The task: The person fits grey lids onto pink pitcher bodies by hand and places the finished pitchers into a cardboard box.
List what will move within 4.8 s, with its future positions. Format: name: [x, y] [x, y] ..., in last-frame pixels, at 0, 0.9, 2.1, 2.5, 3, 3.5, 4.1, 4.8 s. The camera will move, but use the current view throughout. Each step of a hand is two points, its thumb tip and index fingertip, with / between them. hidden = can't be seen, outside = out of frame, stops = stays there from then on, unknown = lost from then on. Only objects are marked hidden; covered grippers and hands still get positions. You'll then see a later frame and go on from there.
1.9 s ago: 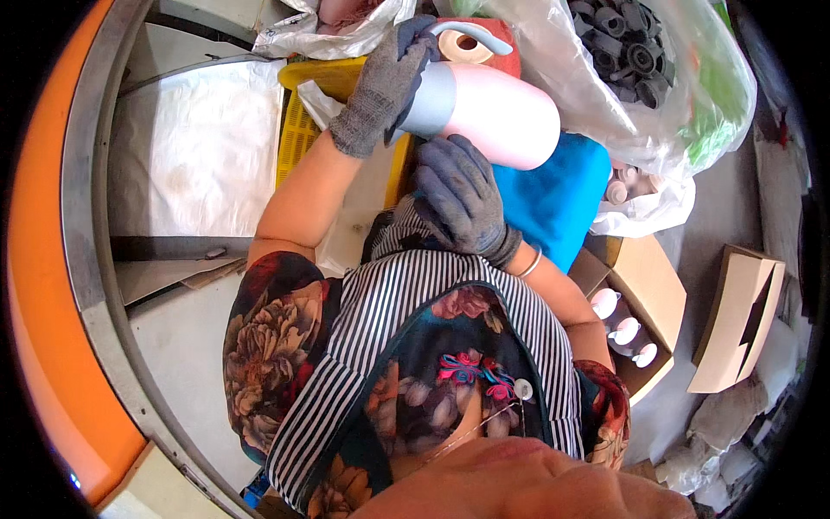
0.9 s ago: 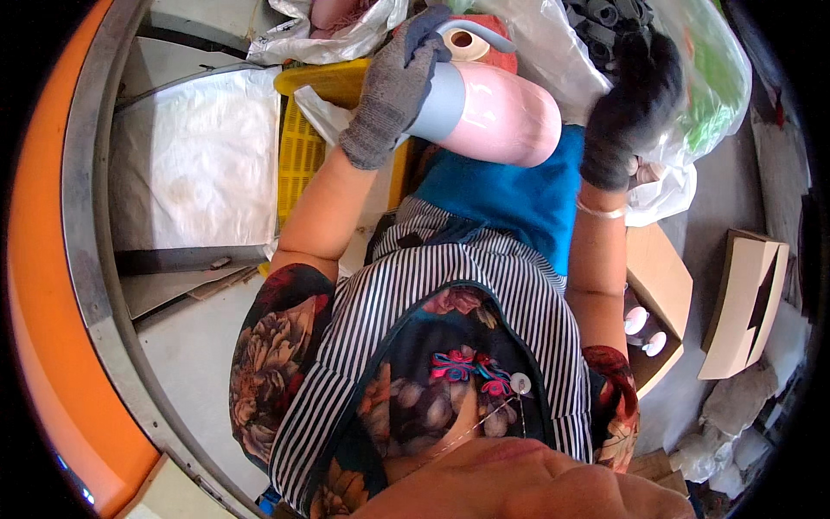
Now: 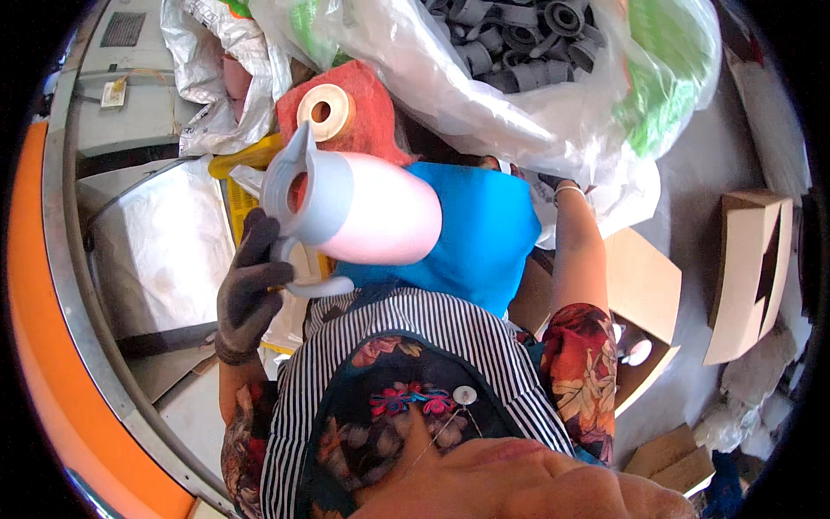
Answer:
pink pitcher with grey top: [357, 208] [361, 253] [326, 276] [360, 301] [432, 263] [516, 299] [542, 423] [521, 368]
round pink cap: hidden [608, 227] hidden [415, 306] [476, 167] [589, 288] [567, 440] [536, 388]
left hand: [282, 276]/[278, 235] [329, 279]/[307, 244] [371, 292]/[344, 256] [358, 282]/[351, 256] [422, 243]/[438, 203] [458, 335]/[497, 302] [560, 228]/[575, 220] [534, 221]/[552, 212]
right hand: [536, 157]/[549, 154] [601, 253]/[659, 186] [376, 304]/[335, 270] [430, 326]/[374, 334] [471, 200]/[452, 137] [563, 320]/[603, 259] [555, 440]/[579, 428] [527, 388]/[530, 375]

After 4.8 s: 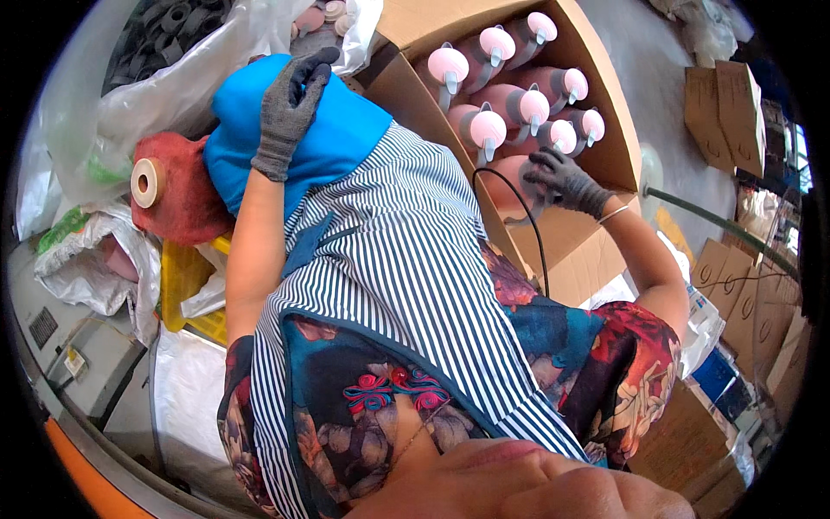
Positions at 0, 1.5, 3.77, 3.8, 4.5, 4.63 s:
left hand: [322, 75]/[326, 54] [227, 171]/[246, 141] [225, 176]/[244, 138] [225, 176]/[244, 137] [189, 345]/[189, 348] [232, 406]/[224, 387]
right hand: [543, 189]/[528, 176] [154, 75]/[150, 55] [178, 87]/[170, 67] [177, 87]/[169, 67] [179, 85]/[170, 66] [171, 88]/[159, 64]

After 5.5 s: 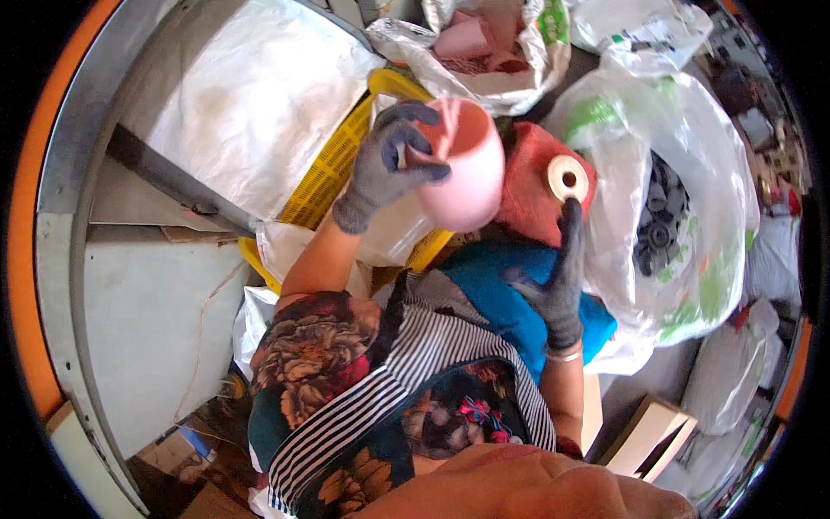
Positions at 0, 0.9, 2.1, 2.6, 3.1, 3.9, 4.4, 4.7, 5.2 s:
pink pitcher body: [456, 165] [631, 389] [581, 298] [548, 288] [635, 314] [567, 370] [577, 380] [625, 411] [639, 411]
grey lid with handle and spout: hidden hidden hidden hidden [679, 224] [578, 246] [602, 265] [667, 231] [613, 281]
left hand: [446, 175]/[426, 150] [600, 273]/[585, 282] [528, 228]/[540, 232] [532, 234]/[531, 241] [578, 255]/[576, 243] [526, 257]/[546, 223] [555, 283]/[561, 220] [557, 287]/[574, 277] [560, 289]/[585, 272]
right hand: [513, 271]/[578, 209] [536, 385]/[571, 296] [664, 237]/[659, 229] [604, 179]/[604, 170] [682, 226]/[687, 214] [600, 298]/[586, 272] [623, 285]/[600, 268] [667, 289]/[681, 264] [651, 318]/[638, 312]

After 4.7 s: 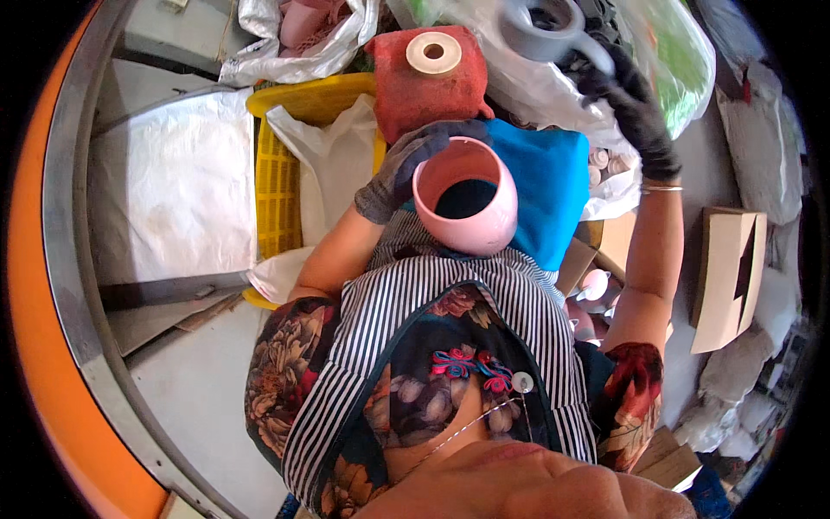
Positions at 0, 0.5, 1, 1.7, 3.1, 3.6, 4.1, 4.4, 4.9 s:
pink pitcher body: [467, 197] [476, 192] [478, 186] [479, 186] [479, 197] [390, 80] [424, 61] [418, 54] [377, 61]
grey lid with handle and spout: [542, 26] [511, 102] [501, 89] [505, 97] [494, 111] [360, 19] [419, 8] [414, 11] [311, 58]
cream plastic ring tool: [433, 53] [433, 53] [433, 53] [433, 53] [433, 53] [501, 59] outside outside [459, 54]
left hand: [447, 140]/[470, 122] [464, 140]/[479, 112] [445, 78]/[486, 79] [464, 101]/[481, 79] [491, 139]/[496, 103] [382, 56]/[345, 16] [442, 43]/outside [390, 16]/outside [321, 32]/[315, 21]
right hand: [586, 76]/[588, 45] [577, 110]/[563, 113] [562, 95]/[545, 99] [559, 97]/[543, 101] [539, 55]/[530, 31] [512, 51]/[507, 32] outside outside [463, 79]/[447, 63]

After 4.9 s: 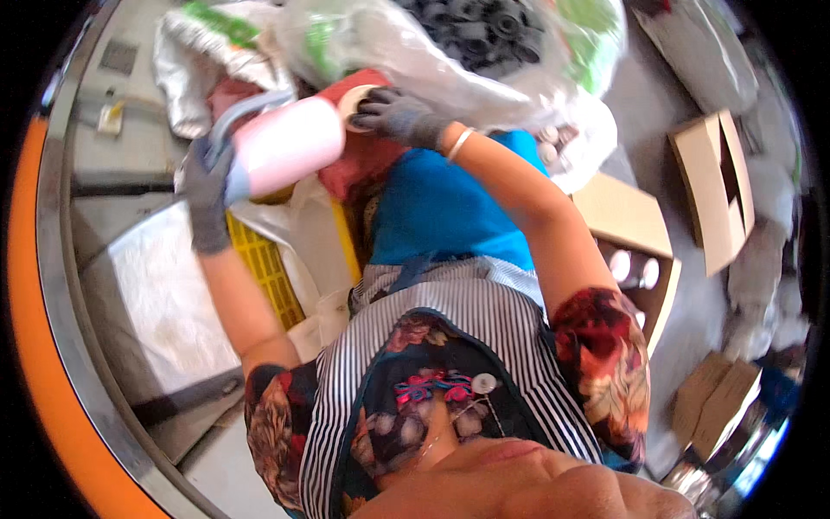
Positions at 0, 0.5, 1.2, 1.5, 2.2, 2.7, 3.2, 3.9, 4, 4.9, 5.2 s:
pink pitcher body: [290, 145] [373, 141] [386, 160] [382, 151] [370, 232] [361, 222] [366, 206] [397, 214] [411, 220] [572, 384] [586, 397]
grey lid with handle and spout: [233, 166] [276, 158] [335, 100] [313, 112] [419, 178] [417, 171] [420, 154] [436, 150] [447, 159] [585, 398] [596, 407]
round pink cap: hidden hidden hidden [569, 155] [420, 154] [427, 161] [444, 128] [447, 122] [463, 129] [593, 405] [600, 412]
left hand: [232, 140]/[224, 129] [270, 152]/[257, 125] [327, 165]/[330, 123] [320, 160]/[295, 127] [389, 190]/[372, 155] [389, 191]/[379, 153] [417, 181]/[414, 138] [410, 161]/[405, 117] [430, 168]/[419, 114] [501, 174]/[514, 154] [489, 187]/[500, 165]
right hand: [373, 128]/[353, 120] [535, 161]/[539, 160] [523, 159]/[528, 148] [553, 167]/[561, 146] [437, 217]/[394, 137] [433, 216]/[404, 132] [424, 147]/[419, 89] [425, 138]/[424, 96] [443, 135]/[440, 103] [579, 401]/[589, 391] [586, 409]/[592, 404]

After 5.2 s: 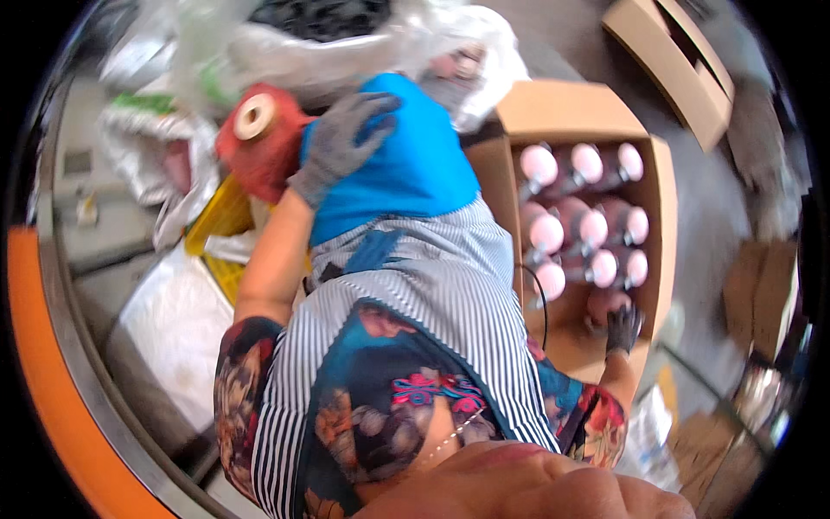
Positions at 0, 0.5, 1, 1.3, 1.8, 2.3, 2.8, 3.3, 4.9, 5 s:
pink pitcher body: [604, 309] [583, 300] hidden hidden hidden hidden hidden hidden hidden hidden
large plastic bag of grey lids: [311, 32] [311, 32] [294, 3] [303, 18] [246, 20] outside [258, 5] stops
orange spray can: hidden hidden hidden hidden hidden [285, 69] [334, 90] hidden [263, 424] [261, 422]
left hand: [392, 127]/[395, 103] [283, 51]/[275, 32] [272, 67]/[269, 20] [277, 63]/[286, 45] [242, 53]/[243, 36] [241, 44]/[240, 11] [347, 90]/[331, 83] [357, 105]/[345, 94] [268, 419]/[258, 442] [267, 418]/[257, 441]
right hand: [609, 320]/[613, 314] [565, 211]/[570, 202] outside outside outside outside outside [417, 6]/outside [322, 8]/outside [322, 9]/outside

